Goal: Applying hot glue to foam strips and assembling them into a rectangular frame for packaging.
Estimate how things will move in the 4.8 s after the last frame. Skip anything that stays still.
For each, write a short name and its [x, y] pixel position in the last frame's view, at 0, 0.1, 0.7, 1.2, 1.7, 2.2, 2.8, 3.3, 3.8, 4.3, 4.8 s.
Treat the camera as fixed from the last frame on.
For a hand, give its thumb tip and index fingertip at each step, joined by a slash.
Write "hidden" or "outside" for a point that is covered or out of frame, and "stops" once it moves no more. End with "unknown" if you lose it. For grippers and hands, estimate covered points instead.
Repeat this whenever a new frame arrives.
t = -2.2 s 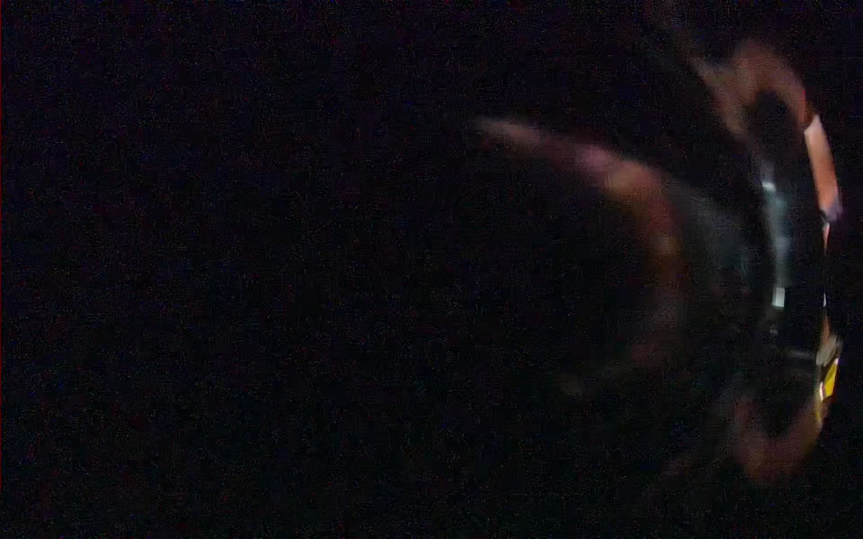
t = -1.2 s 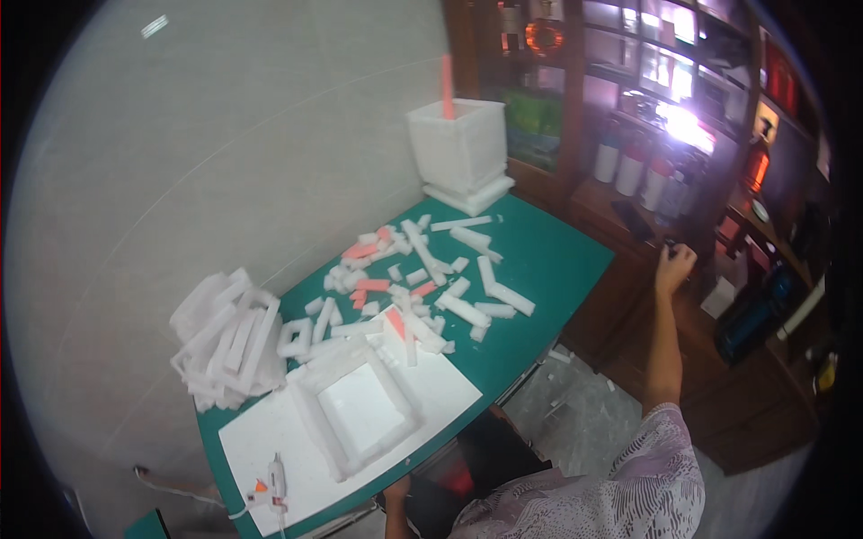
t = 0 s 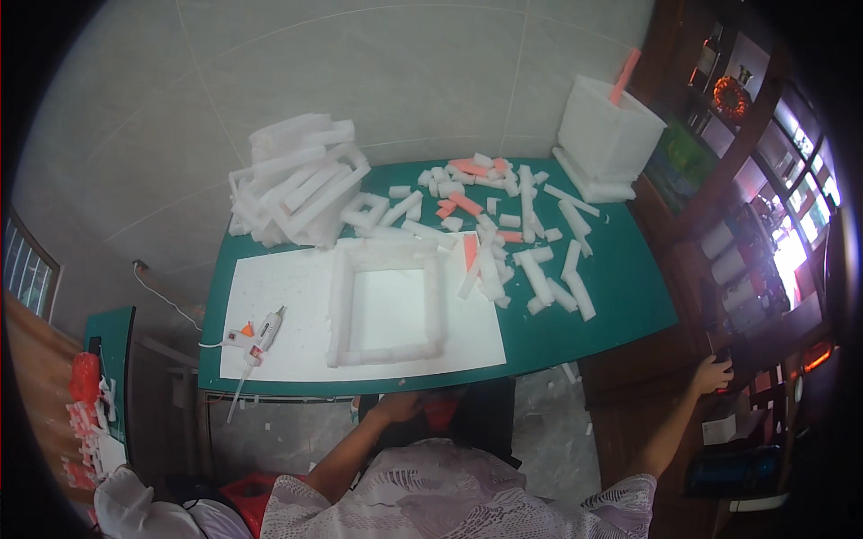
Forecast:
large white foam frame: [387, 305] [387, 305] [387, 305] [387, 305] [387, 305] [389, 307] [398, 302] [389, 286] [400, 267] [395, 229] [393, 236]
left hand: [424, 405]/[426, 396] [426, 409]/[428, 400] [411, 414]/[413, 399] [404, 421]/[402, 417] [354, 374]/[318, 346] [362, 370]/[340, 339] [368, 375]/[346, 339] [343, 345]/[340, 317] [337, 293]/[343, 279] [350, 284]/[334, 230] [365, 294]/[343, 246]
right hand: [717, 354]/[730, 359] [715, 356]/[728, 360] [708, 355]/[722, 354] [659, 400]/[669, 401] [613, 347]/[627, 338] [531, 332]/[540, 317] [450, 320]/[466, 303] [431, 295]/[443, 269] [446, 285]/[467, 244] [434, 260]/[456, 208] [427, 276]/[441, 226]

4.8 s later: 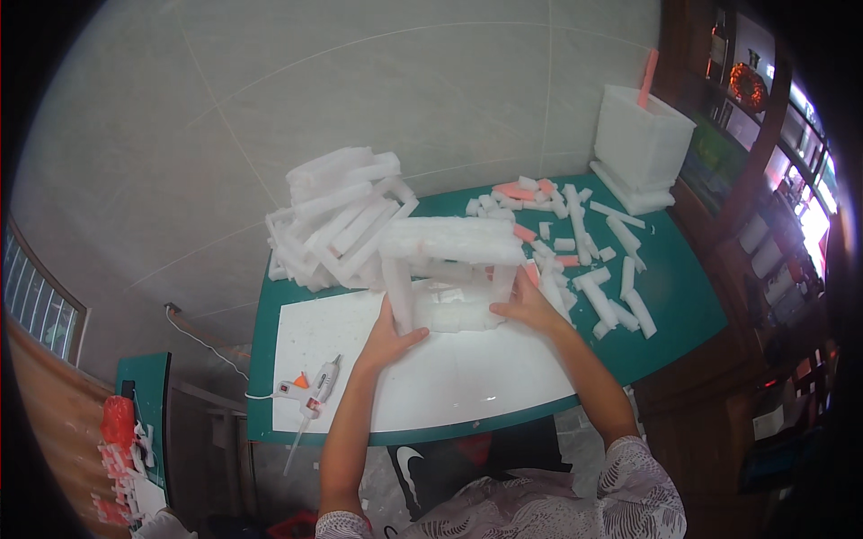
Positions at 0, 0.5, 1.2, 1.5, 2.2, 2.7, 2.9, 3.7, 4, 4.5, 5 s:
large white foam frame: [452, 272] [459, 274] [448, 274] [444, 275] [444, 277] [443, 290] [443, 298] [445, 306] [453, 320] [463, 355] [467, 354]
left hand: [427, 335]/[398, 285] [425, 339]/[394, 285] [407, 332]/[395, 293] [404, 329]/[399, 292] [383, 321]/[393, 292] [376, 310]/[399, 301] [377, 309]/[398, 303] [376, 305]/[406, 308] [376, 306]/[393, 303] [377, 308]/[387, 328] [382, 306]/[388, 317]
right hand: [492, 311]/[499, 258] [492, 320]/[496, 274] [495, 314]/[501, 264] [499, 308]/[499, 266] [502, 300]/[493, 271] [513, 284]/[493, 277] [512, 284]/[492, 285] [513, 279]/[500, 298] [514, 281]/[511, 313] [513, 289]/[521, 323] [497, 267]/[491, 255]

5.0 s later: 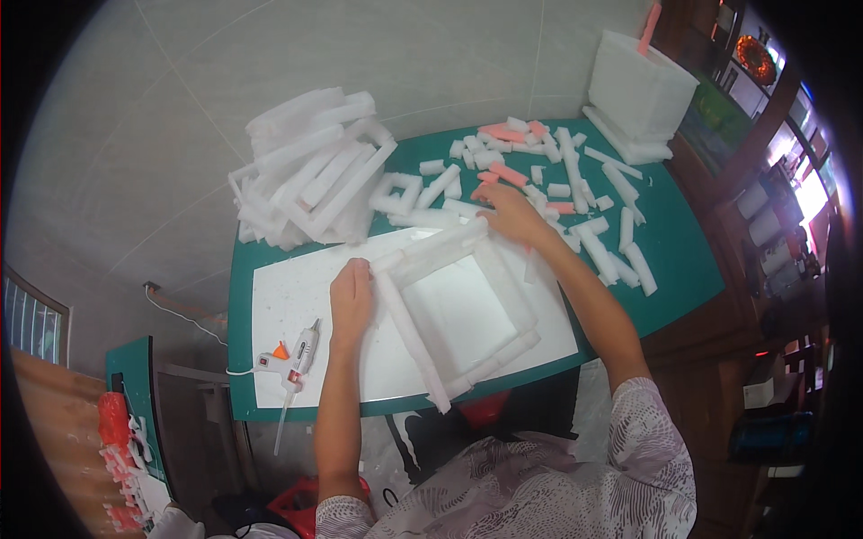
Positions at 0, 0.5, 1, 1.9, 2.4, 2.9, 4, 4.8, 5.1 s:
white foam strip: [467, 209] [486, 199] [510, 217] [501, 257] [500, 258] [501, 256] [509, 242] stops
right hand: [485, 215]/[478, 201] [496, 206]/[489, 182] [523, 217]/[516, 188] [515, 268]/[509, 249] [511, 270]/[508, 250] [511, 270]/[509, 250] [533, 258]/[534, 241] [549, 251]/[542, 229] [531, 251]/[528, 227]

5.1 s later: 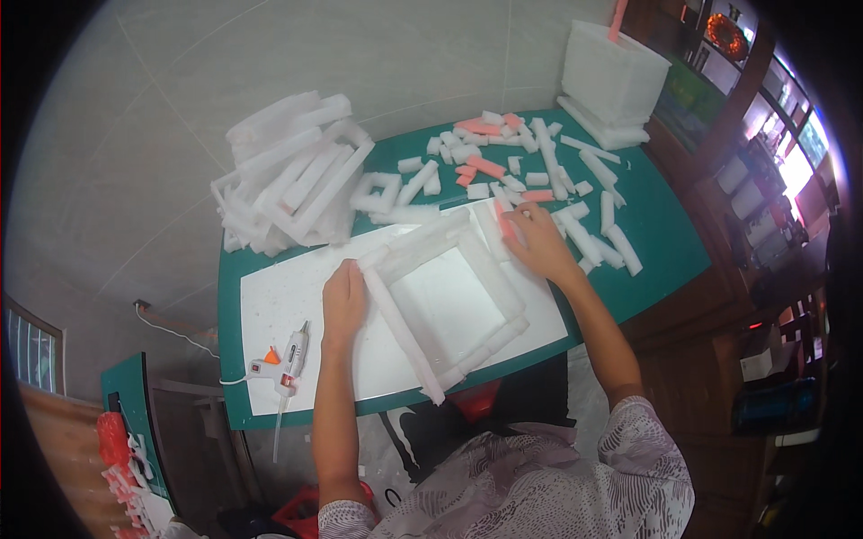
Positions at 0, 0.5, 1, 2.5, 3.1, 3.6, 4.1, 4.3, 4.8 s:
white foam strip: [489, 232] [489, 227] [510, 215] [508, 212] [509, 211] [509, 211] [511, 218] [517, 225] [517, 225]
pink foam strip: [504, 221] [502, 221] [516, 204] [520, 197] [521, 197] [522, 195] [520, 210] stops
thin white foam strip: hidden hidden hidden [506, 190] [506, 190] [506, 190] [514, 195] [534, 184] [536, 188]
right hand: [512, 240]/[508, 217] [495, 249]/[499, 224] [520, 236]/[523, 215] [525, 227]/[522, 213] [524, 231]/[521, 214] [521, 234]/[523, 212] [529, 226]/[530, 207] [543, 214]/[546, 194] [544, 215]/[546, 193]

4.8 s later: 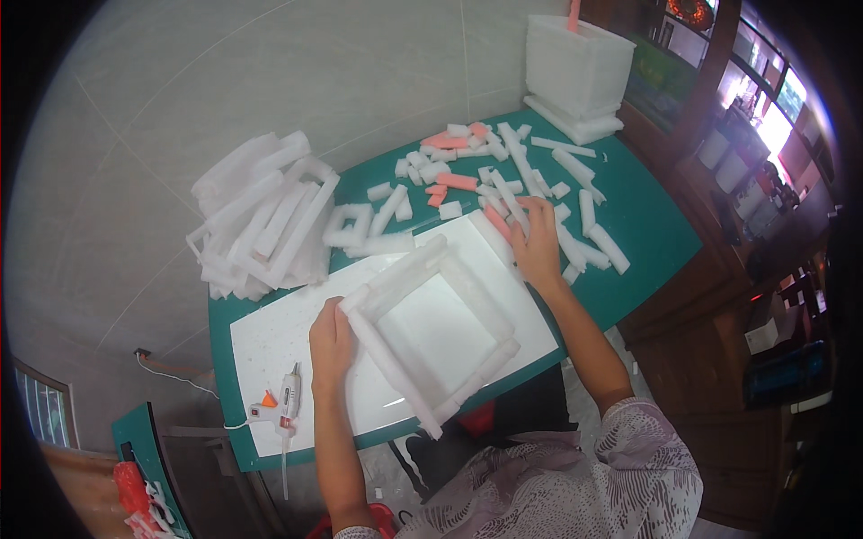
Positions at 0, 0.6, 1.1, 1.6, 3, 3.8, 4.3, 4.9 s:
thick white foam strip: [380, 244] [380, 244] [380, 244] [380, 244] [385, 227] [517, 160] [504, 240] [493, 268]
small white foam square ring: [348, 225] [348, 225] [348, 225] [348, 225] [351, 214] [442, 206] [393, 213] [393, 213]
right hand: [520, 225]/[520, 203] [521, 223]/[520, 201] [538, 214]/[540, 196] [535, 214]/[537, 192] [393, 232]/[387, 230] [534, 174]/[532, 147] [521, 248]/[514, 227] [510, 274]/[502, 258]

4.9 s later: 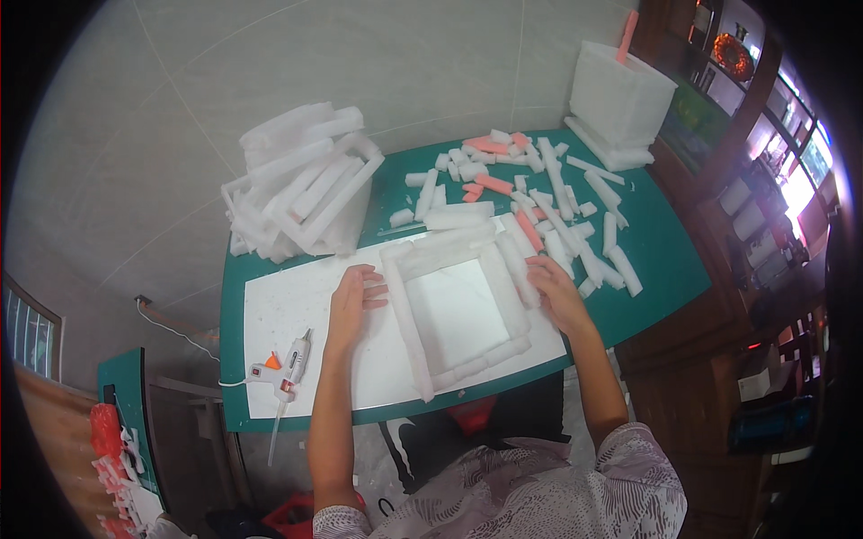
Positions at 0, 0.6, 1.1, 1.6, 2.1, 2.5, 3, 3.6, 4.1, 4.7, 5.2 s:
large white foam frame: [454, 310] [428, 299] [421, 290] stops
white hot glue gun: [289, 367] [289, 367] [289, 367] [289, 367] [289, 367] [294, 368] [209, 330] [225, 357] [277, 380] [305, 381] [318, 387]
thick white foam strip: [516, 269] [491, 266] [483, 256] [481, 252] [497, 250] [493, 252] [492, 249] [386, 284] [390, 306] [375, 319] [374, 323]
left hand: [355, 272]/[374, 271] [352, 270]/[366, 265] [347, 270]/[359, 263] [346, 273]/[352, 267] [268, 369]/[267, 354] [273, 384]/[278, 360] [242, 354]/[226, 327] [262, 384]/[247, 338] [301, 408]/[294, 364] [314, 388]/[301, 363] [321, 390]/[302, 373]
right hand: [531, 278]/[526, 263] [501, 275]/[499, 261] [489, 262]/[488, 249] [490, 258]/[486, 243] [501, 252]/[495, 233] [501, 252]/[494, 232] [498, 251]/[491, 232] [422, 300]/[399, 265] [409, 323]/[381, 297] [403, 337]/[365, 305] [402, 339]/[363, 308]

